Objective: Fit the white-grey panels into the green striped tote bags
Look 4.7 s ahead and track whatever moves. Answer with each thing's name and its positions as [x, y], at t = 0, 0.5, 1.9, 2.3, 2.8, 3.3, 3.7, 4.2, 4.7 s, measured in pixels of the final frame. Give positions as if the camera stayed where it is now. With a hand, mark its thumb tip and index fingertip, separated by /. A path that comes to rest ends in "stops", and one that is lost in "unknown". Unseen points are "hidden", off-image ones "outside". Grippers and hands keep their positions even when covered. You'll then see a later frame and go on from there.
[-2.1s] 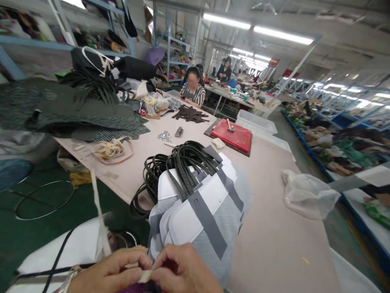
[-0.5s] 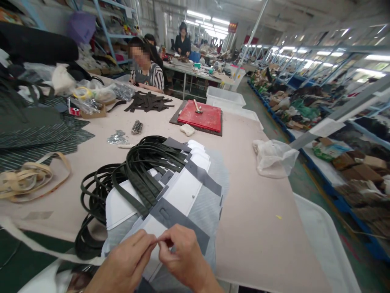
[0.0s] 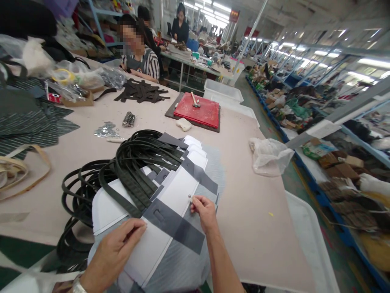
beige double-sided tape strip: [37, 275] [39, 264] outside outside [44, 283] [38, 288] [20, 289] outside outside
green striped bag panel with white-grey back: [178, 213] [178, 213] [269, 235] [257, 228] [257, 228] [257, 228] [257, 228] [257, 228] hidden
green striped bag panel with white-grey back: hidden hidden [181, 218] [181, 218] [181, 218] [181, 218] [181, 218] [180, 217] [263, 241]
left hand: [147, 230]/[146, 231] [142, 226]/[142, 231] [170, 274]/outside [188, 287]/[164, 283] [173, 262]/[166, 267] [153, 243]/[152, 250] [143, 248]/[148, 246] [131, 287]/[143, 266] [156, 283]/outside
right hand: [194, 197]/[192, 199] [189, 197]/[195, 197] [315, 225]/[311, 219] [256, 256]/[251, 245] [179, 259]/[173, 265] [192, 205]/[191, 208] [191, 204]/[197, 202] [129, 218]/[136, 212] [302, 211]/[297, 209]

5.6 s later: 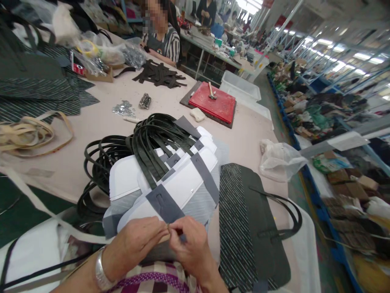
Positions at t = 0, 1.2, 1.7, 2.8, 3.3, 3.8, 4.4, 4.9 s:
beige double-sided tape strip: [67, 227] [43, 217] [71, 235] [58, 206] [69, 205] [84, 209] [133, 228] [116, 226]
green striped bag panel with white-grey back: [183, 199] [183, 192] [247, 230] [245, 217] stops
left hand: [166, 233]/[164, 240] [134, 241]/[123, 252] [157, 263]/[142, 266] [159, 229]/[156, 235] [167, 213]/[165, 217] [162, 206]/[158, 216] [147, 202]/[145, 210] unknown
right hand: [177, 226]/[172, 229] [145, 186]/[152, 181] [279, 208]/[274, 205] [172, 229]/[168, 233] [172, 215]/[168, 219] [202, 175]/[202, 178] [199, 173]/[205, 173] [161, 171]/[167, 168]

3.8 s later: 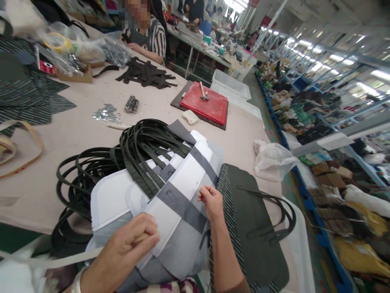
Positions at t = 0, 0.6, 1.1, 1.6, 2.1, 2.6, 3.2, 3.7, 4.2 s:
beige double-sided tape strip: [52, 263] [123, 267] [100, 273] [66, 281] outside outside outside outside outside
green striped bag panel with white-grey back: [183, 199] [183, 199] [186, 202] [249, 234] [246, 232] stops
green striped bag panel with white-grey back: hidden hidden hidden [177, 212] [177, 212] [177, 212] [177, 212] [177, 212] [176, 225]
left hand: [157, 236]/[153, 247] [139, 230]/[137, 238] unknown
right hand: [200, 188]/[199, 190] [196, 184]/[202, 182] [153, 189]/[161, 184] [290, 222]/[284, 222] outside/[171, 282] [166, 251]/[162, 256] [191, 191]/[192, 193] [181, 191]/[183, 188] [169, 193]/[172, 189]

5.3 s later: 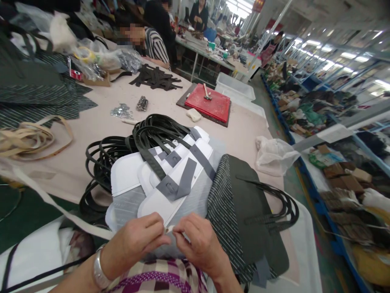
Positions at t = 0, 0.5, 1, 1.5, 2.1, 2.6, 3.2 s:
beige double-sided tape strip: [67, 214] [79, 199] [68, 221] [49, 215] [66, 221] [72, 204] [73, 218]
green striped bag panel with white-grey back: [186, 189] [186, 189] [186, 189] [186, 189] [219, 211] [238, 212] [238, 212]
left hand: [169, 236]/[159, 239] [170, 213]/[168, 223] [151, 202]/[147, 208] [149, 204]/[143, 214] [149, 234]/[134, 238] [175, 253]/[152, 242] [171, 221]/[165, 229]
right hand: [179, 232]/[174, 235] [187, 200]/[185, 204] [194, 175]/[195, 179] [181, 171]/[184, 168] [234, 173]/[231, 166] [239, 224]/[237, 216] [176, 221]/[172, 225]

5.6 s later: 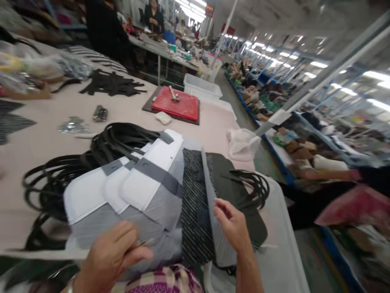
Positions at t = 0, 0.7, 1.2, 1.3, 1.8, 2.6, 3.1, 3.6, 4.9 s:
beige double-sided tape strip: [43, 255] outside outside outside hidden hidden hidden hidden hidden
green striped bag panel with white-grey back: [210, 203] [197, 187] [197, 187] [197, 187] [197, 187] [197, 187] [197, 187] hidden hidden
green striped bag panel with white-grey back: [160, 179] [160, 179] [160, 179] [160, 179] [160, 179] [160, 179] [155, 175] [210, 187] [204, 178]
left hand: [146, 256]/[127, 258] [128, 232]/[125, 241] [121, 221]/[123, 230] [122, 216]/[125, 224] [125, 201]/[127, 205] [124, 202]/[126, 204] [123, 208]/[123, 215] [119, 210]/[111, 223] [134, 195]/[136, 199]
right hand: [215, 209]/[212, 202] [134, 231]/[127, 233] [133, 219]/[127, 224] [132, 215]/[126, 220] [168, 155]/[169, 158] [173, 155]/[177, 160] [124, 158]/[129, 157] [245, 165]/[243, 170] [171, 158]/[170, 162]

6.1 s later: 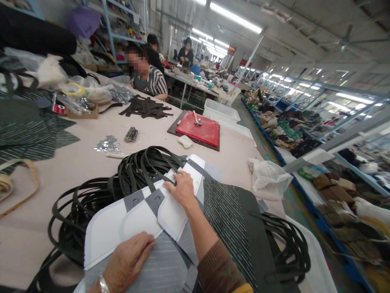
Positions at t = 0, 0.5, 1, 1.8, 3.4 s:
green striped bag panel with white-grey back: [186, 203] [224, 230] [260, 260] [247, 251] [247, 251]
left hand: [153, 244]/[154, 246] [154, 249]/[156, 242] [165, 269]/[155, 274] [164, 268]/[160, 278] [131, 273]/[131, 267]
right hand: [166, 183]/[172, 177] [234, 182]/[227, 185] [304, 275]/[303, 277] [175, 249]/[172, 255] [165, 183]/[168, 183]

